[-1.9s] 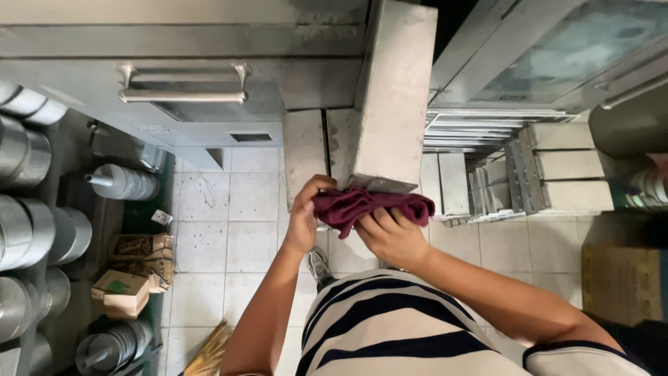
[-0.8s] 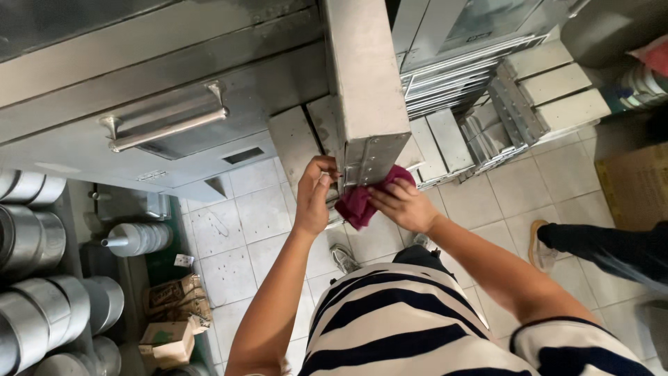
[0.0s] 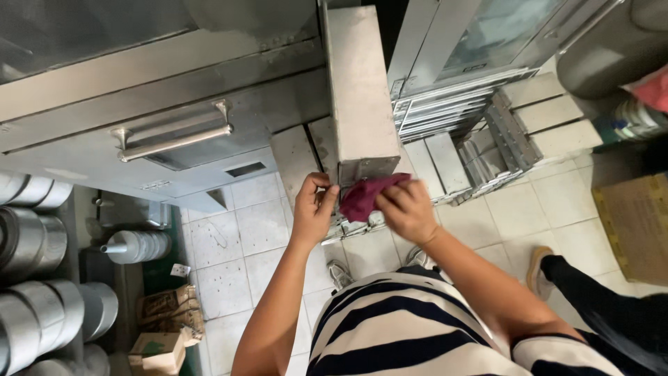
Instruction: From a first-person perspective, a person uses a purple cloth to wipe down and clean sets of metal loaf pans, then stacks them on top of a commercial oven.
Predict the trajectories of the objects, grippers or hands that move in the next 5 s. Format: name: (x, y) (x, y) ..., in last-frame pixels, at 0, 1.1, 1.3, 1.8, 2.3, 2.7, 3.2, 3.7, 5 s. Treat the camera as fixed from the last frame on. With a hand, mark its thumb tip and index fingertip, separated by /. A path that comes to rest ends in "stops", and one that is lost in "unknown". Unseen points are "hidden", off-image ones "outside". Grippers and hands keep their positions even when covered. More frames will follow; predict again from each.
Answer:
purple cloth: (367, 196) (408, 203) (458, 152) (535, 153) (554, 172) (517, 186) (609, 178) outside outside
metal three-loaf pan set: (360, 102) (356, 99) (358, 95) (424, 102) (485, 125) (454, 137) (563, 94) outside hidden
left hand: (334, 191)/(330, 193) (358, 203)/(339, 189) (373, 200)/(352, 184) (435, 206)/(431, 178) (484, 202)/(484, 180) (382, 198)/(360, 220) (483, 205)/(423, 173) (556, 68)/(467, 16) unknown
right hand: (381, 209)/(377, 205) (431, 204)/(426, 194) (488, 144)/(473, 127) (487, 102)/(487, 112) (519, 141)/(506, 142) (504, 154)/(491, 154) (625, 123)/(596, 127) outside unknown

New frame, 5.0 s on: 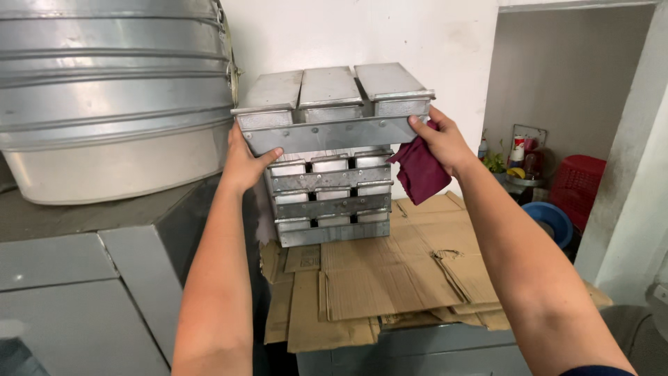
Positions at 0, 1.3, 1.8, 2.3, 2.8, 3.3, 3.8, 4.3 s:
purple cloth: (421, 169) (402, 159) (396, 163) (438, 288) outside outside outside outside
left hand: (285, 156)/(241, 120) (300, 159)/(282, 138) (298, 161)/(282, 135) (371, 289)/(363, 256) unknown
right hand: (403, 120)/(411, 106) (383, 134)/(385, 111) (379, 144)/(385, 114) (440, 268)/(446, 243) outside outside outside outside

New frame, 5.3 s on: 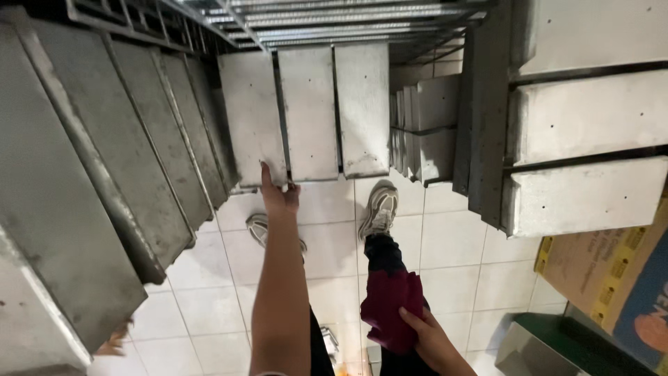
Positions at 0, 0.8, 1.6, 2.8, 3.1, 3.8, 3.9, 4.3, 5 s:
purple cloth: (394, 309) (424, 321) outside hidden outside outside outside outside hidden
metal three-loaf pan set: (308, 113) (321, 137) (353, 338) outside outside outside outside outside outside
left hand: (263, 167)/(273, 172) (276, 201)/(287, 205) outside outside outside outside outside outside outside
right hand: (403, 313)/(397, 304) (439, 331)/(423, 314) outside unknown

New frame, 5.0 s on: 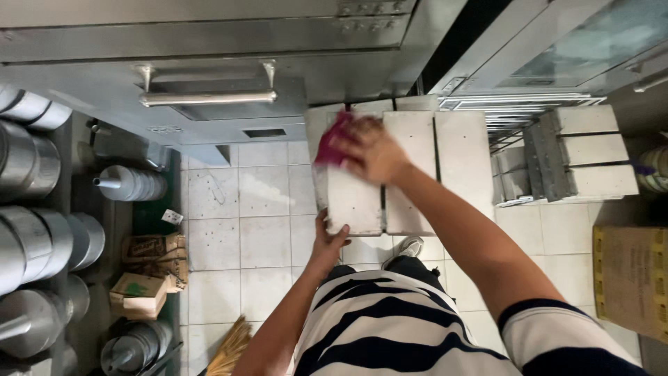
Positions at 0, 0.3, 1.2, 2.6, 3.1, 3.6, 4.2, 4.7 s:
purple cloth: (340, 142) (407, 115) (399, 122) (463, 191) (440, 135) (448, 200) (429, 106) (497, 211)
metal three-loaf pan set: (409, 172) (413, 174) (420, 172) (421, 173) (424, 174) (421, 172) (423, 175) (418, 176)
left hand: (349, 231)/(329, 215) (354, 230)/(331, 213) (340, 222)/(319, 218) (343, 223)/(332, 224) (341, 222)/(329, 225) (339, 220)/(332, 222) (343, 220)/(334, 223) (336, 220)/(328, 225)
right hand: (341, 170)/(331, 147) (405, 139)/(410, 114) (400, 146)/(399, 118) (468, 215)/(461, 196) (446, 148)/(445, 128) (456, 220)/(450, 205) (429, 125)/(438, 101) (501, 196)/(485, 198)

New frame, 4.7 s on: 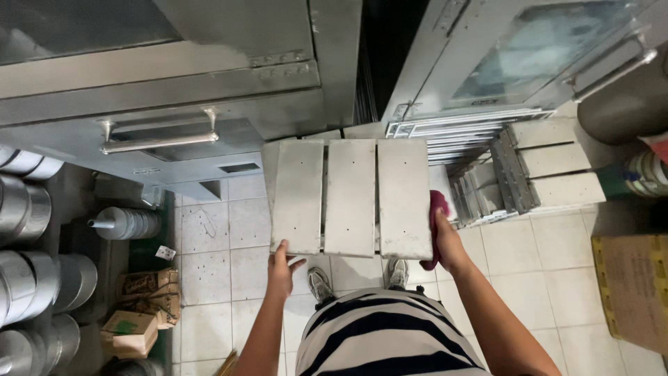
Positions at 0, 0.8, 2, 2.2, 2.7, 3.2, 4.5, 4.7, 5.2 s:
purple cloth: (436, 225) (438, 241) (358, 225) (359, 224) (355, 223) (351, 156) (351, 189) (359, 207) (328, 155)
metal three-loaf pan set: (351, 197) (345, 195) (347, 184) stops
left hand: (287, 244)/(287, 251) (284, 244)/(283, 252) (288, 243)/(266, 245) (302, 259)/(269, 240) (336, 228)/(336, 211) (321, 201)/(324, 189) (341, 232)/(332, 211) (326, 263)/(313, 239) (308, 252)/(309, 245)
right hand: (433, 211)/(428, 213) (430, 224)/(432, 223) (389, 238)/(391, 215) (388, 237)/(391, 220) (383, 219)/(381, 209) (411, 183)/(399, 169) (347, 224)/(338, 204) (364, 237)/(355, 222) (320, 188)/(321, 166)

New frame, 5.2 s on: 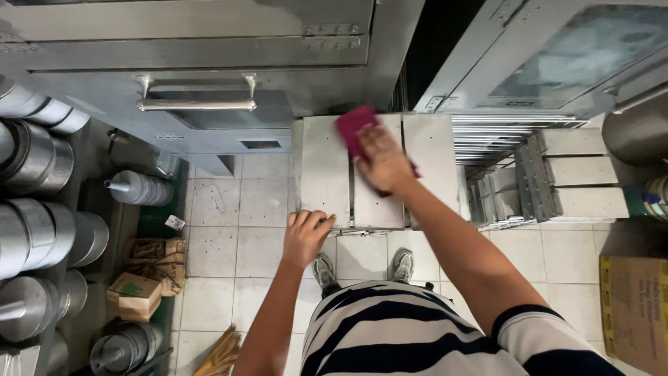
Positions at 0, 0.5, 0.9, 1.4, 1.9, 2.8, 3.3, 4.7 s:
purple cloth: (365, 138) (334, 124) (323, 189) (413, 129) (435, 145) (456, 175) (456, 223) (475, 191)
left hand: (332, 233)/(335, 225) (330, 231)/(335, 227) (331, 231)/(335, 228) (332, 232)/(337, 226) (332, 230)/(337, 225) (331, 230)/(335, 224) (327, 230)/(333, 225) (324, 210)/(293, 182)
right hand: (353, 170)/(356, 148) (322, 147)/(324, 123) (331, 213)/(316, 201) (403, 156)/(407, 132) (414, 170)/(430, 140) (453, 171)/(452, 161) (456, 219)/(453, 206) (464, 190)/(475, 157)

